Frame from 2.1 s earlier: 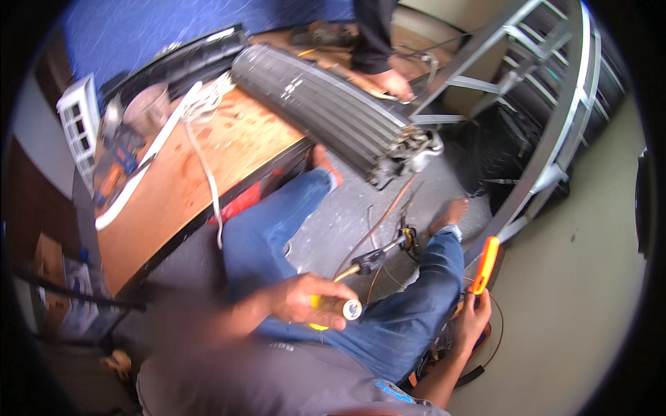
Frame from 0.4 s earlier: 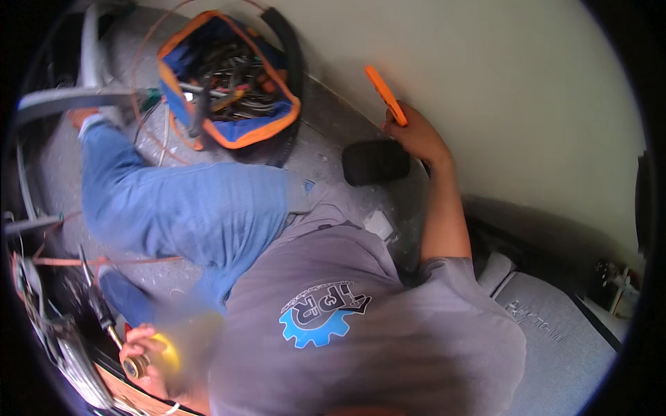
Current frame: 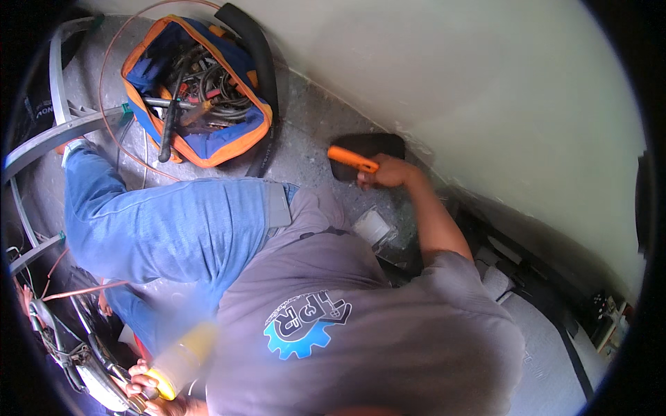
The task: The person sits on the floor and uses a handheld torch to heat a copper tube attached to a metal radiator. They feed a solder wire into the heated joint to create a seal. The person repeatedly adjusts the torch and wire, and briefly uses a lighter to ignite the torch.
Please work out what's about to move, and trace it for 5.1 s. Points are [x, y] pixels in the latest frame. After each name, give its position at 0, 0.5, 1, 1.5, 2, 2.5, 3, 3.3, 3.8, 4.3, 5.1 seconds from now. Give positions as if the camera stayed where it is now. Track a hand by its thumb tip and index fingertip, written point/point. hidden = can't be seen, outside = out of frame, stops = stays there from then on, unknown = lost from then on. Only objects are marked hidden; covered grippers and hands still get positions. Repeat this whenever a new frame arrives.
gas torch with yellow canister: [169, 372] [174, 376] [177, 373] [174, 372] [176, 373] [176, 376] [168, 381] [171, 386] [156, 390] [124, 377] [167, 389]
orange long-neck lighter: [353, 160] [369, 201] [301, 89] [288, 96] stops
metal tool with black handle: [172, 116] [172, 116] [172, 116] [166, 124] [136, 120] [134, 95] [116, 118] stops
left hand: [140, 386]/[128, 365] [150, 397]/[139, 381] [174, 409]/[158, 393] [170, 405]/[155, 388] [174, 408]/[161, 393] [178, 407]/[164, 392] [168, 396]/[158, 381] [172, 394]/[162, 381] [168, 401]/[157, 385] [139, 390]/[136, 375] [181, 408]/[164, 387]
right hand: [357, 177]/[359, 179] [385, 205]/[381, 200] [307, 105]/[317, 98] [167, 125]/[181, 102] [190, 145]/[181, 121] [188, 100]/[183, 88] [184, 111]/[185, 102] [51, 133]/[50, 115] unknown

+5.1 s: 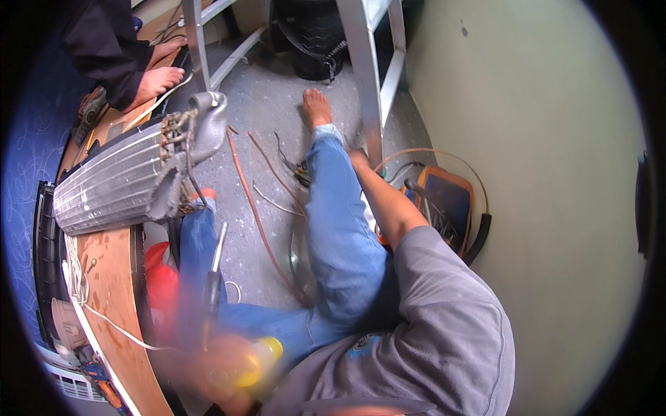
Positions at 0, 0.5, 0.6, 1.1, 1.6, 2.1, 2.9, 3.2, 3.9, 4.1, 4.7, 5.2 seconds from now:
gas torch with yellow canister: [237, 364] [249, 363] [248, 363] [262, 368] [274, 367] [262, 372] [250, 361] [252, 359] [253, 362] [252, 361] [254, 362] [232, 335]
orange long-neck lighter: [466, 284] [466, 284] [466, 284] [463, 284] [506, 267] [362, 342] [327, 274] [322, 275] [319, 271] [319, 271] [319, 272] [413, 186]
left hand: [235, 393]/[230, 356] [201, 384]/[213, 347] [198, 380]/[210, 344] [228, 392]/[231, 357] [308, 393]/[294, 362] [279, 392]/[274, 359] [256, 386]/[254, 348] [255, 386]/[256, 348] [248, 392]/[258, 346] [257, 396]/[257, 348] [250, 391]/[252, 351] [206, 344]/[233, 318]
right hand: [345, 156]/[349, 158] [474, 287]/[473, 290] [471, 312]/[476, 310] [458, 292]/[464, 286] [503, 281]/[502, 263] [358, 340]/[335, 314] [330, 274]/[323, 278] [325, 273]/[320, 281] [321, 270]/[318, 279] [321, 271]/[318, 280] [322, 272]/[318, 281] [411, 190]/[397, 187]

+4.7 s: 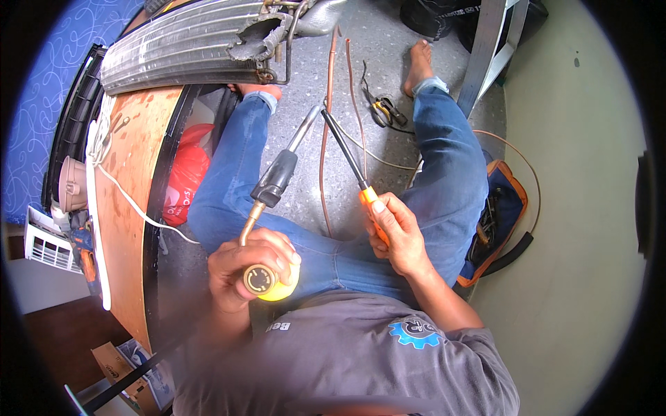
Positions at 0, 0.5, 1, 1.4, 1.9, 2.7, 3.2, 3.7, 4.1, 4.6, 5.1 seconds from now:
gas torch with yellow canister: [271, 272] [258, 232] [273, 184] [291, 164] [289, 150] [299, 129] stops
orange long-neck lighter: [371, 204] [498, 162] [494, 141] hidden hidden hidden hidden hidden hidden hidden hidden
thick copper tube: [325, 135] [325, 135] [325, 135] [325, 135] [325, 135] [325, 135] [326, 181] [323, 135] [323, 135] [324, 135] [325, 127]
left hand: [253, 306]/[274, 258] [226, 230]/[268, 213] [252, 157]/[281, 181] [264, 140]/[289, 154] [255, 139]/[274, 126] [338, 80]/[323, 57] [335, 43]/[331, 26] [336, 39]/[334, 25] [336, 39]/[335, 26] [337, 43]/[335, 29] [336, 21]/[337, 18]
right hand: [377, 204]/[367, 212] [501, 163]/[486, 155] [494, 141]/[500, 147] [414, 63]/[414, 51] [340, 56]/[343, 58] [347, 45]/[343, 43] [347, 53]/[333, 46] [345, 54]/[333, 46] [343, 53]/[332, 47] [344, 53]/[333, 45] [339, 64]/[330, 55]

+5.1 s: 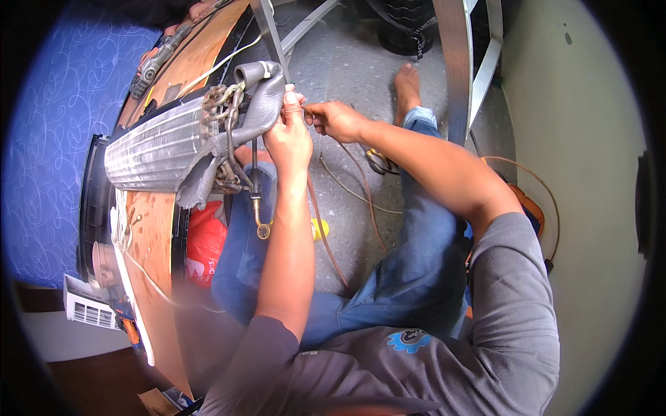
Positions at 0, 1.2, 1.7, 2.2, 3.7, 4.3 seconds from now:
gas torch with yellow canister: [271, 229] [271, 229] [271, 229] [284, 243] [261, 379] [242, 383]
orange long-neck lighter: hidden hidden [485, 179] [485, 178] [429, 271] [399, 299]
thin copper tube: [364, 175] [365, 175] [354, 162] stops
left hand: [288, 96]/[292, 89] [299, 118]/[285, 93] [267, 248]/[241, 229] [270, 237]/[269, 226] [287, 371]/[296, 340] [255, 377]/[270, 335]
right hand: [316, 127]/[305, 120] [316, 127]/[299, 108] [490, 136]/[478, 128] [503, 188]/[509, 183] [431, 294]/[420, 264] [400, 310]/[387, 309]

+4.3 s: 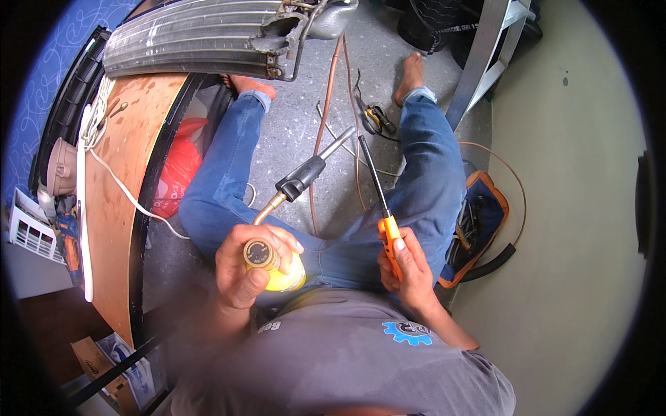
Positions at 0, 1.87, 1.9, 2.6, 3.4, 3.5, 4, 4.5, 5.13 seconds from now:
gas torch with yellow canister: [273, 265] [277, 300] [281, 300] [509, 240] [481, 283] [485, 273] [504, 224] [396, 172] [346, 144]
orange long-neck lighter: [390, 234] [391, 223] [398, 218] [501, 223] hidden hidden hidden hidden hidden
left hand: [256, 282]/[277, 233] [232, 313]/[254, 261] [234, 315]/[256, 262] [288, 274]/[293, 219] [279, 261]/[288, 207] [278, 261]/[285, 208] [293, 270]/[294, 224] [317, 244]/[315, 203] [325, 203]/[316, 171]
right hand: [399, 239]/[381, 240] [395, 234]/[384, 226] [404, 230]/[394, 221] [493, 229]/[499, 223] [442, 307]/[453, 303] [436, 301]/[441, 299] [436, 152]/[430, 146] [405, 121]/[411, 114] [422, 96]/[430, 96]

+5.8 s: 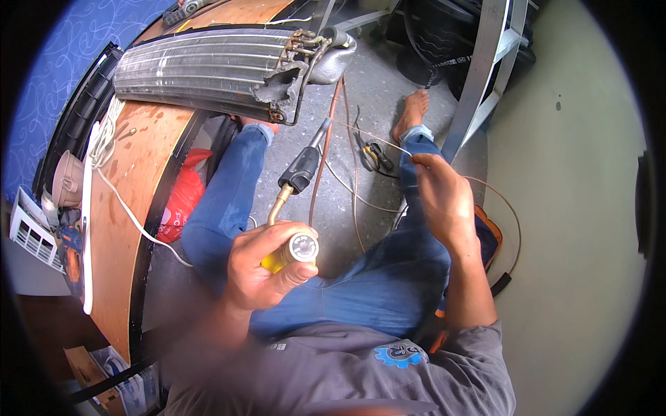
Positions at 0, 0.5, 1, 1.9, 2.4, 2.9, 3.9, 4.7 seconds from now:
gas torch with yellow canister: [287, 250] [288, 253] [286, 256] [286, 255] [286, 255] [286, 254] [290, 233] [319, 225]
thin solder wire rod: [383, 141] [376, 134] [369, 131] [367, 128] [366, 128] [366, 128] [404, 97] [383, 179]
left hand: [320, 271]/[309, 235] [317, 275]/[306, 237] [317, 278]/[306, 240] [318, 278]/[306, 239] [315, 279]/[305, 240] [315, 278]/[305, 238] [318, 257]/[305, 224] [333, 215]/[326, 192]
right hand: [424, 170]/[418, 162] [411, 158]/[407, 149] [404, 156]/[402, 148] [401, 155]/[397, 146] [401, 153]/[397, 146] [400, 154]/[396, 146] [397, 120]/[400, 118] [389, 204]/[383, 202]

